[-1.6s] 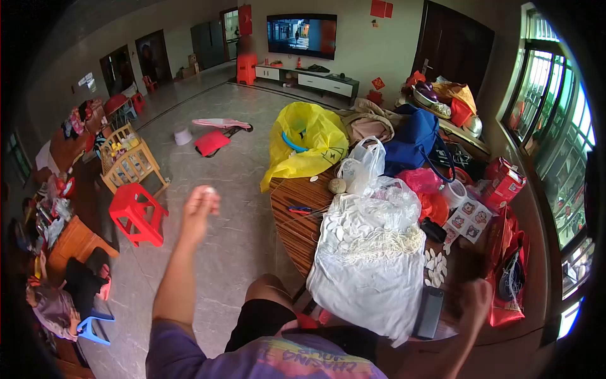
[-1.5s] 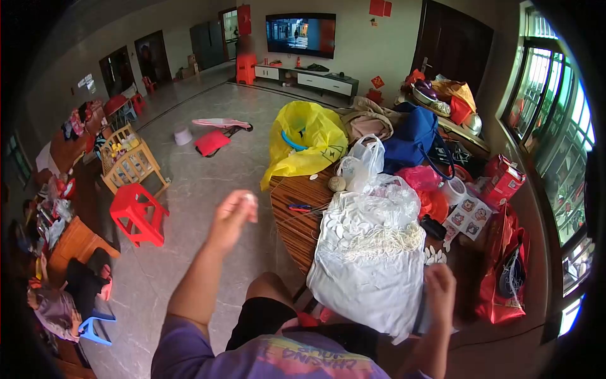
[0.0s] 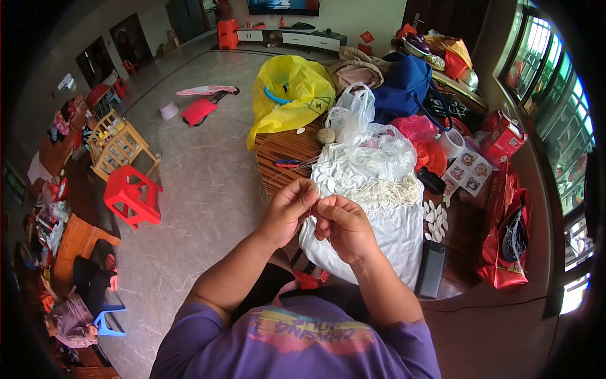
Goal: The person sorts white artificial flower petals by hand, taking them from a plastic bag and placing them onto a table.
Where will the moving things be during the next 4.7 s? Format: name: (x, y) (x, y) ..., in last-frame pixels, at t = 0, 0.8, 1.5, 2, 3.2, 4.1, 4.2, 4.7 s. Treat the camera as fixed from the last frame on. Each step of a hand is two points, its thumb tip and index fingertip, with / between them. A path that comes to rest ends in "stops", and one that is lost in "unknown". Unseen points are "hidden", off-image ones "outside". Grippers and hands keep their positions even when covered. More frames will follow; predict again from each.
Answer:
small white fabric petal: (313, 201) (317, 200) (320, 202) (318, 202) (320, 218) (316, 213) (317, 215) (305, 206)
needle with thin white thread: (316, 203) (319, 203) (322, 204) (320, 204) (322, 215) (320, 211) (320, 211) (356, 202)
left hand: (313, 191)/(315, 193) (316, 194)/(317, 192) (319, 201)/(315, 196) (317, 202)/(311, 196) (315, 223)/(319, 208) (315, 216)/(310, 207) (315, 218)/(312, 210) (302, 211)/(303, 204)
right hand: (324, 205)/(322, 209) (323, 203)/(322, 206) (322, 208)/(322, 211) (323, 208)/(321, 214) (325, 213)/(321, 220) (330, 205)/(324, 214) (327, 207)/(322, 214) (376, 185)/(372, 188)

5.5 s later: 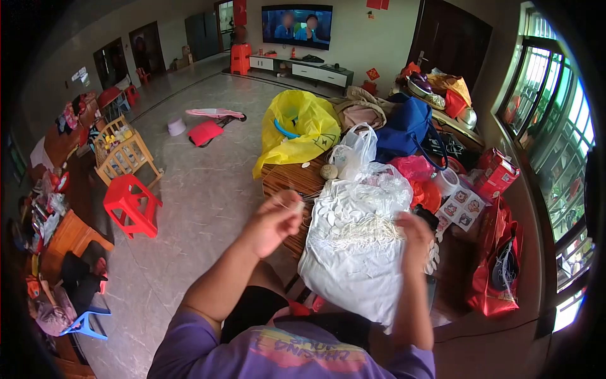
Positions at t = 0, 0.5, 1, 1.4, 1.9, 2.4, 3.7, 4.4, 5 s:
small white fabric petal: (299, 207) (306, 210) (296, 202) (284, 196) (280, 194) (315, 224) (321, 237) (326, 233) (328, 232)
needle with thin white thread: (342, 234) (334, 235) (377, 237) (390, 242) (389, 247) (347, 233) (335, 241) (332, 234) (333, 233)
left hand: (292, 206)/(295, 199) (301, 211)/(303, 204) (289, 204)/(291, 196) (277, 196)/(278, 189) (274, 194)/(276, 186) (311, 227)/(316, 221) (316, 233)/(318, 227) (318, 229)/(323, 223) (321, 229)/(325, 224)
right hand: (405, 222)/(403, 211) (340, 233)/(335, 234) (383, 234)/(381, 239) (395, 239)/(394, 245) (392, 245)/(390, 248) (351, 238)/(353, 232) (345, 240)/(344, 236) (338, 240)/(339, 236) (340, 239)/(339, 236)

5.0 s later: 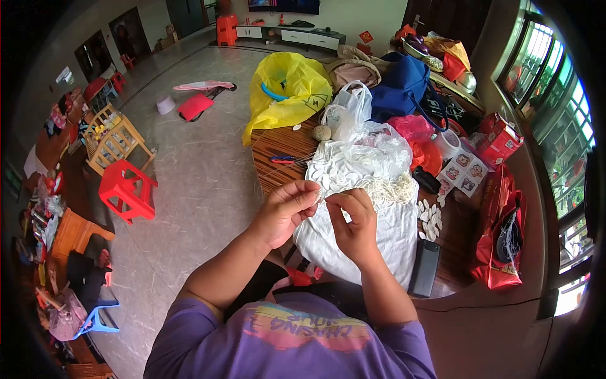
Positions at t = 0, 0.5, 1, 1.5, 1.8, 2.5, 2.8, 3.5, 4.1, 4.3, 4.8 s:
small white fabric petal: (319, 197) (324, 201) (326, 200) (315, 198) (215, 156) (112, 190) (125, 176) (306, 218) (309, 218) (309, 214) (310, 210)
needle with thin white thread: (325, 199) (328, 201) (331, 202) (319, 222) (431, 267) (513, 296) (516, 273) (311, 216) (314, 219) (313, 219) (318, 214)
left hand: (311, 195)/(315, 189) (318, 199)/(324, 193) (323, 201)/(327, 195) (311, 196)/(316, 193) (213, 155)/(218, 148) (112, 184)/(114, 179) (125, 175)/(127, 171) (299, 217)/(303, 211) (304, 220)/(308, 213) (304, 215)/(308, 207) (303, 211)/(305, 203)
right hand: (333, 205)/(332, 201) (334, 207)/(334, 201) (336, 210)/(338, 201) (327, 233)/(330, 230) (448, 234)/(447, 238) (521, 288)/(522, 286) (519, 267)/(520, 264) (318, 216)/(319, 216) (316, 226)/(318, 223) (315, 224)/(317, 222) (321, 217)/(324, 214)

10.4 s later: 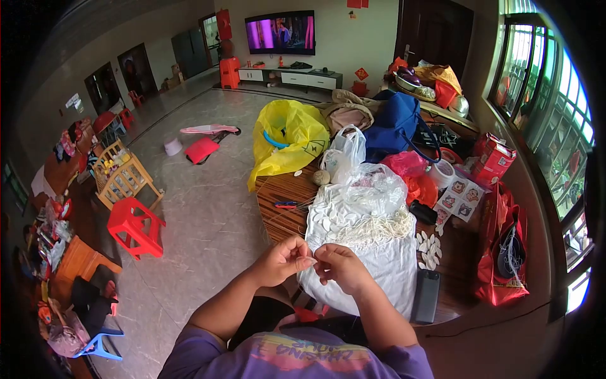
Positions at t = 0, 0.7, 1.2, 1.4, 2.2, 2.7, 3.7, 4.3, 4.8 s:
small white fabric petal: (312, 260) (309, 266) (312, 280) (284, 247) (303, 253) (281, 246) (252, 213) (251, 215) (300, 261)
needle with thin white thread: (315, 256) (314, 262) (324, 257) (359, 245) (344, 258) (334, 266) (392, 265) (396, 259) (350, 244)
left hand: (310, 262)/(302, 256) (313, 272)/(306, 264) (311, 280)/(302, 273) (282, 249)/(277, 243) (298, 255)/(302, 252) (274, 241)/(277, 240) (245, 212)/(245, 208) (246, 209)/(248, 206) (297, 257)/(300, 257)
right hand: (320, 250)/(317, 258) (315, 259)/(315, 265) (329, 248)/(327, 254) (380, 232)/(375, 235) (362, 240)/(355, 231) (336, 263)/(333, 267) (396, 262)/(395, 267) (398, 257)/(397, 261) (356, 253)/(355, 242)

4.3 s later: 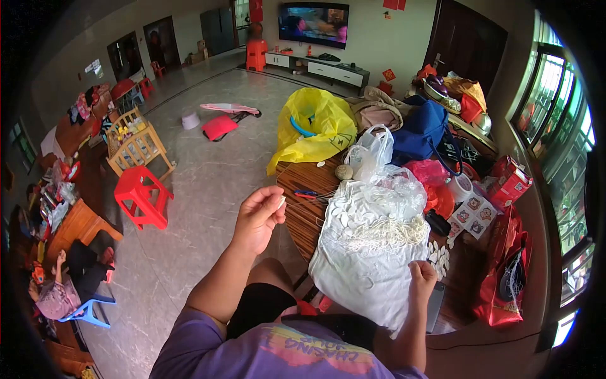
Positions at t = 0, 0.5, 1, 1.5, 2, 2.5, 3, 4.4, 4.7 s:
small white fabric petal: (281, 201) (326, 255) (333, 261) stops
needle with thin white thread: (410, 264) (376, 244) (336, 262) (338, 262) (338, 261) (335, 260) (335, 263) stops
left hand: (277, 194)/(280, 191) (324, 251)/(326, 251) (332, 263)/(334, 261) (332, 264)/(336, 257) (331, 261)/(335, 259) (329, 260)/(334, 255) (330, 263)/(335, 253) stops
right hand: (413, 264)/(411, 266) (381, 254)/(382, 243) (334, 269)/(335, 262) (337, 268)/(341, 266) (338, 266)/(340, 265) (335, 269)/(335, 264) (334, 271)/(336, 267) stops

